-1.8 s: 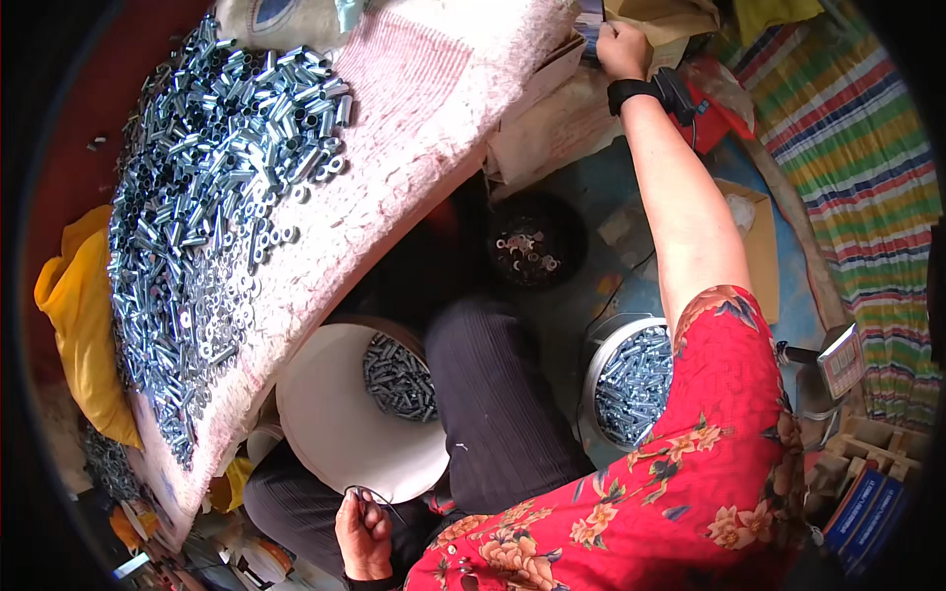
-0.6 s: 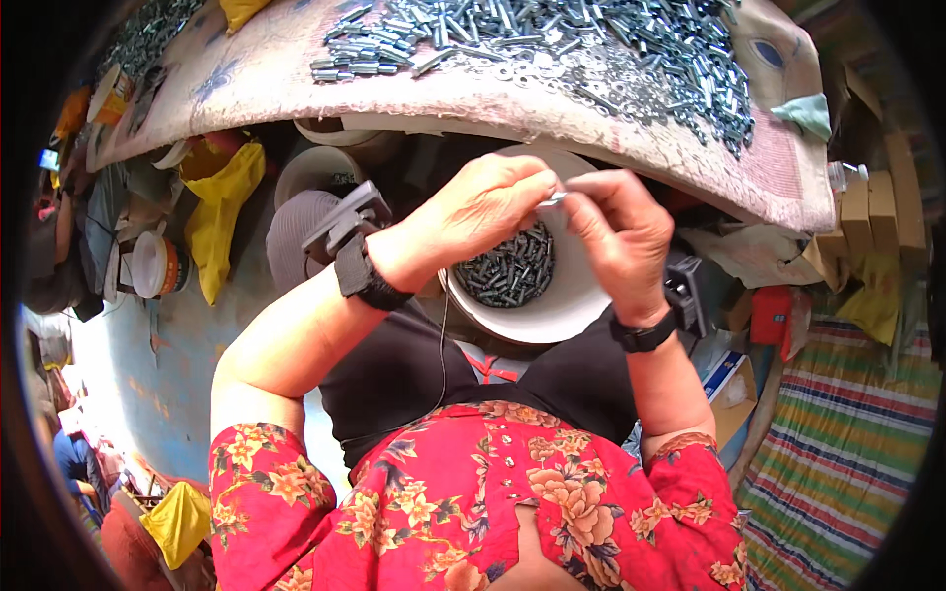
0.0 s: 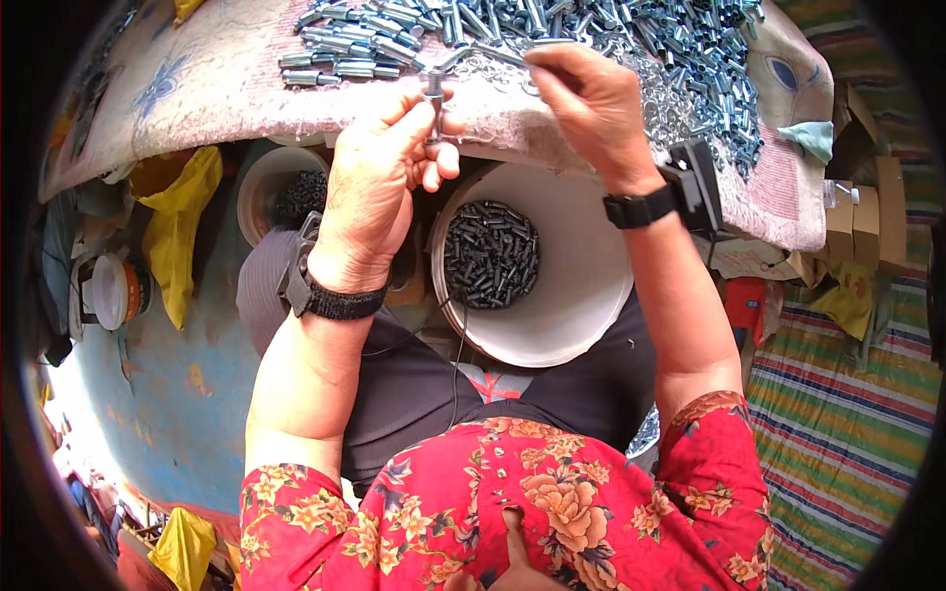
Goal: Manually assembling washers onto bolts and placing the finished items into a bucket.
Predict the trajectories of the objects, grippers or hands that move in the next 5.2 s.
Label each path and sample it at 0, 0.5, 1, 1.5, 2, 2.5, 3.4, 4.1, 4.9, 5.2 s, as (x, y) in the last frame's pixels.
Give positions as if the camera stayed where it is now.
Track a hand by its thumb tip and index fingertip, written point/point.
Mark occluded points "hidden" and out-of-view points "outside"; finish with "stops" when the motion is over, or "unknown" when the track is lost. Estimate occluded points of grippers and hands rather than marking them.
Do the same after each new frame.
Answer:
steel sleeve bolt: (435, 102) (418, 100) (446, 106) (529, 167) (440, 124) (374, 123) (439, 118) (601, 198) (618, 176) (621, 178)
steel sleeve bolt: hidden hidden (532, 83) (567, 184) (480, 129) (415, 118) (478, 121) (628, 218) (643, 191) (645, 196)
flat steel washer: hidden hidden hidden hidden hidden hidden (526, 68) (643, 212) (643, 192) (645, 196)
small steel nut: hidden hidden hidden hidden hidden hidden hidden hidden (723, 164) (705, 176)
left hand: (430, 109)/(454, 96) (397, 88)/(424, 81) (468, 126)/(478, 118) (547, 205)/(559, 189) (465, 137)/(483, 137) (399, 123)/(418, 116) (462, 132)/(477, 127) (617, 223)/(629, 209) (635, 195)/(639, 189) (634, 197)/(637, 192)
right hand: (536, 72)/(529, 59) (466, 57)/(462, 48) (562, 92)/(545, 82) (578, 151)/(568, 144) (552, 78)/(549, 70) (456, 67)/(462, 71) (531, 59)/(516, 67) (651, 212)/(648, 196) (715, 161)/(725, 157) (702, 186)/(703, 175)

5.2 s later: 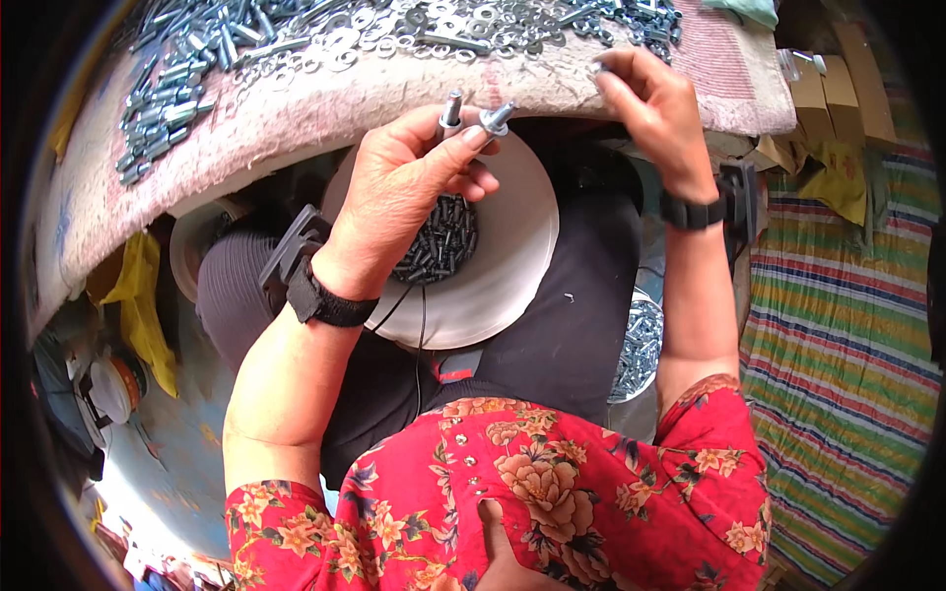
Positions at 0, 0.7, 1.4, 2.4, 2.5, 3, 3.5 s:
steel sleeve bolt: (451, 114) (423, 142) (379, 148) (442, 179) (447, 176) (435, 179) (434, 181)
steel sleeve bolt: (494, 123) (458, 155) (436, 153) hidden hidden hidden hidden
flat steel washer: (494, 123) (460, 155) (436, 153) hidden hidden hidden hidden
small steel nut: (597, 68) (474, 141) (443, 139) hidden hidden hidden hidden
flat steel washer: hidden hidden hidden hidden hidden (577, 36) (554, 37)
left hand: (472, 130)/(486, 120) (446, 170)/(453, 156) (406, 171)/(426, 145) (455, 193)/(471, 182) (451, 178)/(476, 179) (426, 159)/(465, 173) (426, 165)/(459, 181)
right hand: (595, 82)/(597, 68) (475, 150)/(493, 140) (451, 325)/(429, 232) (580, 51)/(582, 41) (564, 33)/(569, 20) (581, 30)/(582, 30) (559, 32)/(562, 28)

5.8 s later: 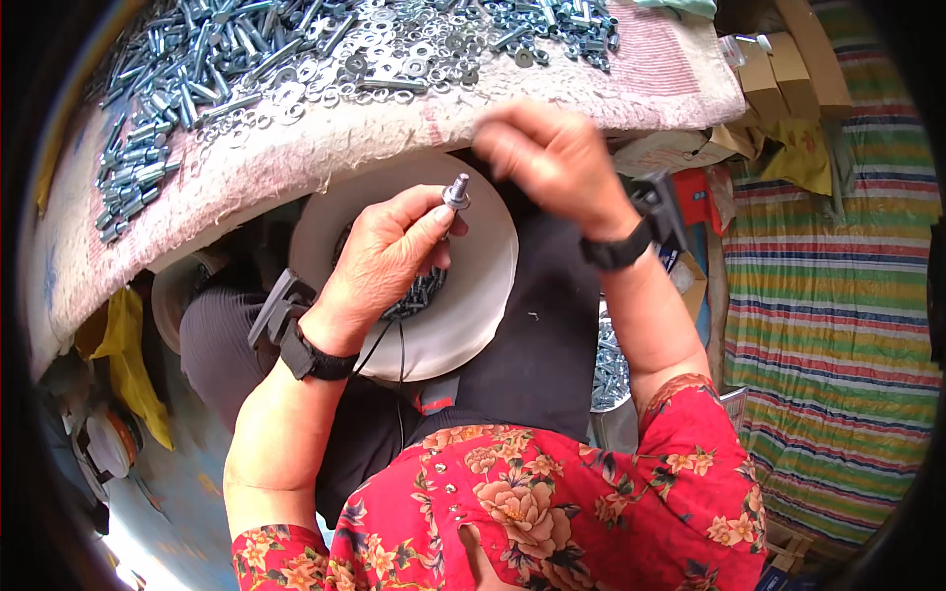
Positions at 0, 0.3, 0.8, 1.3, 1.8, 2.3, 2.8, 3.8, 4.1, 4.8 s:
steel sleeve bolt: (455, 197) (448, 187) (443, 200) (421, 222) (417, 222) (365, 178) (420, 239) hidden hidden hidden
steel sleeve bolt: hidden hidden hidden hidden hidden hidden hidden hidden (136, 113) (341, 177)
flat steel washer: (455, 198) (448, 190) (443, 200) (421, 222) (419, 222) (365, 180) (418, 240) hidden hidden hidden
small steel nut: hidden (543, 51) (450, 192) (423, 225) (424, 216) (365, 164) (430, 232) hidden hidden hidden
left hand: (448, 210)/(463, 209) (443, 204)/(459, 196) (436, 217)/(449, 202) (409, 239)/(417, 218) (403, 239)/(411, 212) (377, 211)/(388, 201) (416, 264)/(406, 247) (141, 172)/(156, 141) (149, 127)/(150, 102) (335, 185)/(347, 161)
right hand: (489, 136)/(488, 128) (534, 59)/(545, 49) (464, 198)/(447, 175) (409, 214)/(462, 212) (419, 231)/(442, 212) (402, 409)/(339, 308) (430, 238)/(434, 222) (416, 288)/(430, 278) (472, 215)/(479, 213) (537, 40)/(510, 16)

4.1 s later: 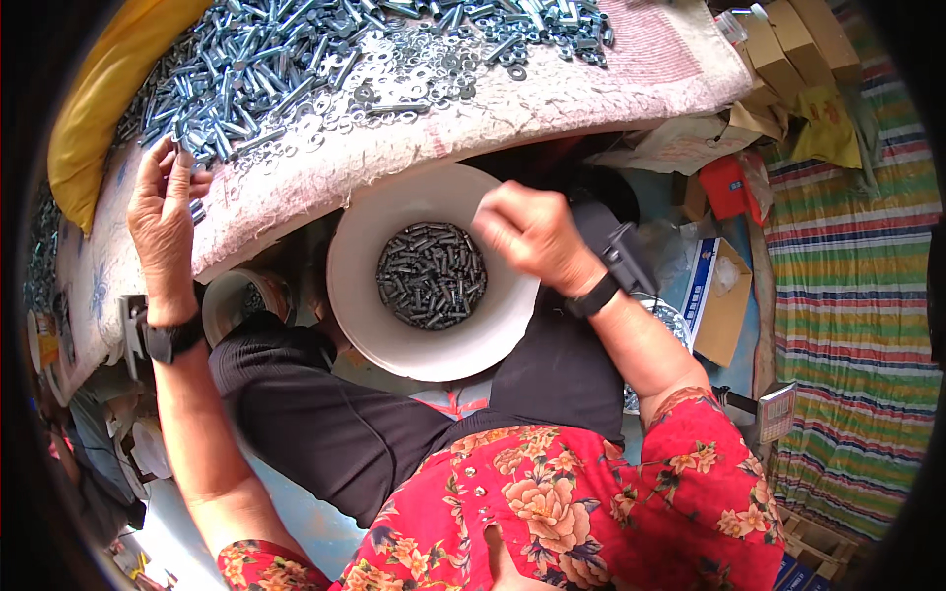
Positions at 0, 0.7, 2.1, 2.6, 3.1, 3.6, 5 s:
steel sleeve bolt: (177, 149) (361, 192) (381, 207) (406, 193) (423, 190) (417, 196) (407, 214)
flat steel washer: hidden hidden (490, 66) (452, 124) (423, 181) (417, 198) (409, 213)
small steel nut: hidden hidden hidden hidden hidden (420, 185) (408, 204)
left hand: (191, 160)/(189, 140) (355, 199)/(366, 178) (377, 218)/(385, 197) (397, 213)/(403, 193) (418, 214)/(416, 187) (418, 210)/(423, 191) (401, 237)/(411, 224)
right hand: (485, 217)/(493, 215) (535, 48)/(504, 28) (487, 64)/(502, 61) (453, 115)/(450, 119) (433, 168)/(420, 167) (426, 196)/(420, 189) (420, 218)/(408, 195)

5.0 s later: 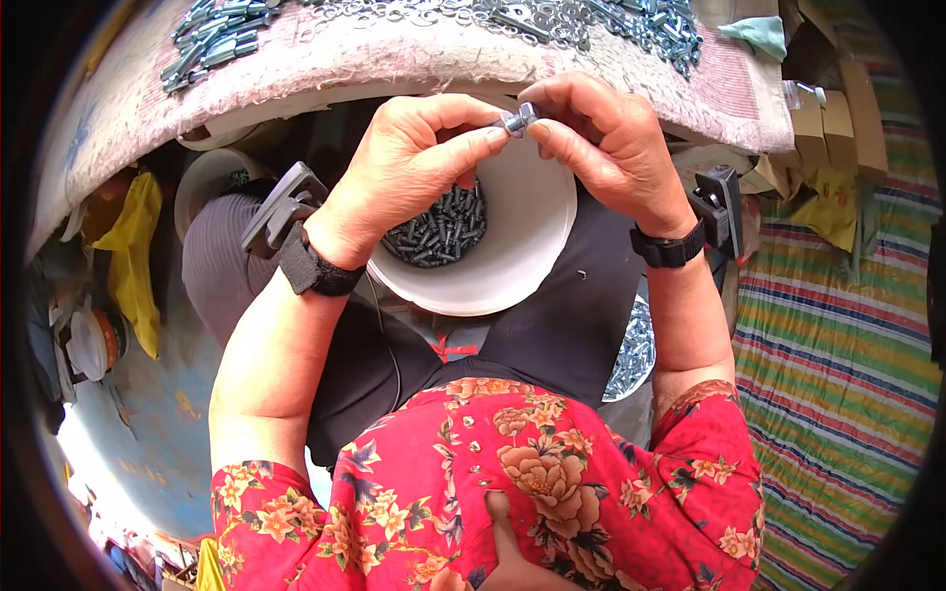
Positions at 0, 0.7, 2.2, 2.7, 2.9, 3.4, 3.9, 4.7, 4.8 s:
steel sleeve bolt: (514, 123) (465, 65) hidden hidden hidden hidden hidden hidden hidden
steel sleeve bolt: hidden hidden hidden (505, 75) (492, 93) (486, 94) (495, 104) (513, 110) (512, 114)
flat steel washer: (517, 123) (466, 64) hidden hidden hidden hidden hidden hidden hidden
small steel nut: (528, 112) (472, 51) hidden hidden hidden hidden hidden hidden hidden
left hand: (503, 142)/(509, 135) (459, 88)/(465, 78) (234, 42)/(243, 27) (496, 84)/(511, 66) (483, 101)/(496, 82) (477, 103)/(491, 88) (486, 113)/(501, 99) (504, 120)/(518, 108) (504, 123)/(518, 111)
right hand: (534, 130)/(531, 104) (417, 321)/(423, 182) (550, 147)/(558, 153) (625, 2)/outside (619, 1)/outside (633, 1)/outside (591, 45)/(593, 25) (656, 51)/(655, 50) (647, 50)/(647, 47)

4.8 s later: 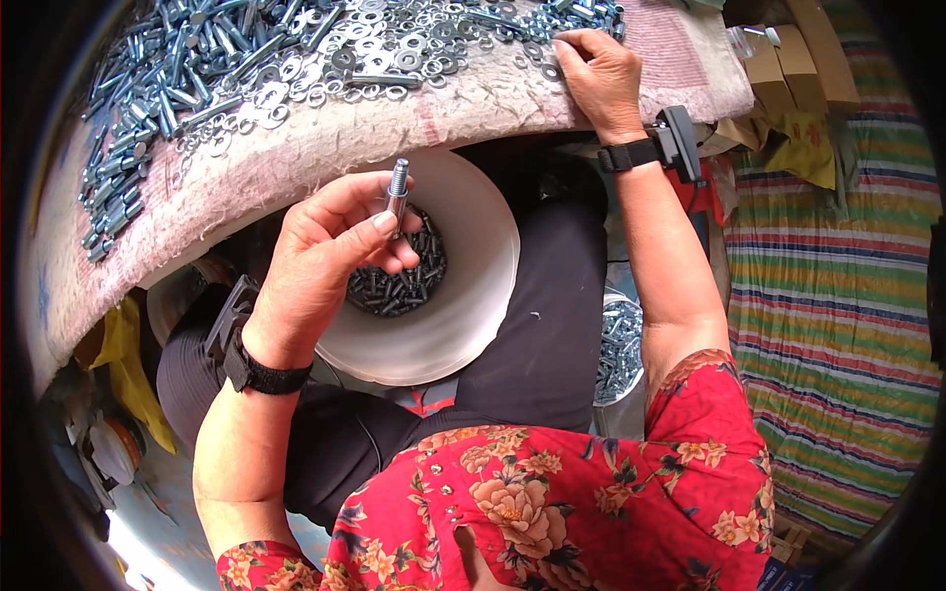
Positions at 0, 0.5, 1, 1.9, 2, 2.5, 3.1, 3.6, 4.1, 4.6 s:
steel sleeve bolt: (398, 195) (407, 193) (433, 169) (415, 150) (417, 151) (411, 150) (398, 170) (378, 202) (396, 252) (465, 257)
flat steel washer: hidden (520, 52) (435, 138) (414, 153) (416, 154) (411, 152) (398, 174) (377, 207) (391, 255) (476, 253)
small steel nut: hidden hidden hidden hidden hidden (510, 32) (406, 149) (383, 193) (410, 245) (486, 250)
left hand: (388, 213)/(406, 185) (396, 210)/(412, 180) (421, 189)/(443, 160) (406, 180)/(420, 162) (409, 181)/(423, 164) (401, 171)/(417, 159) (393, 206)/(405, 186) (363, 230)/(376, 221) (375, 271)/(393, 261) (430, 279)/(443, 259)
right hand: (557, 43)/(558, 39) (525, 44)/(534, 40) (441, 146)/(450, 136) (513, 21)/(510, 13) (518, 22)/(512, 11) (507, 32)/(513, 20) (420, 165)/(412, 140) (403, 204)/(378, 178) (421, 250)/(401, 230) (614, 108)/(498, 54)

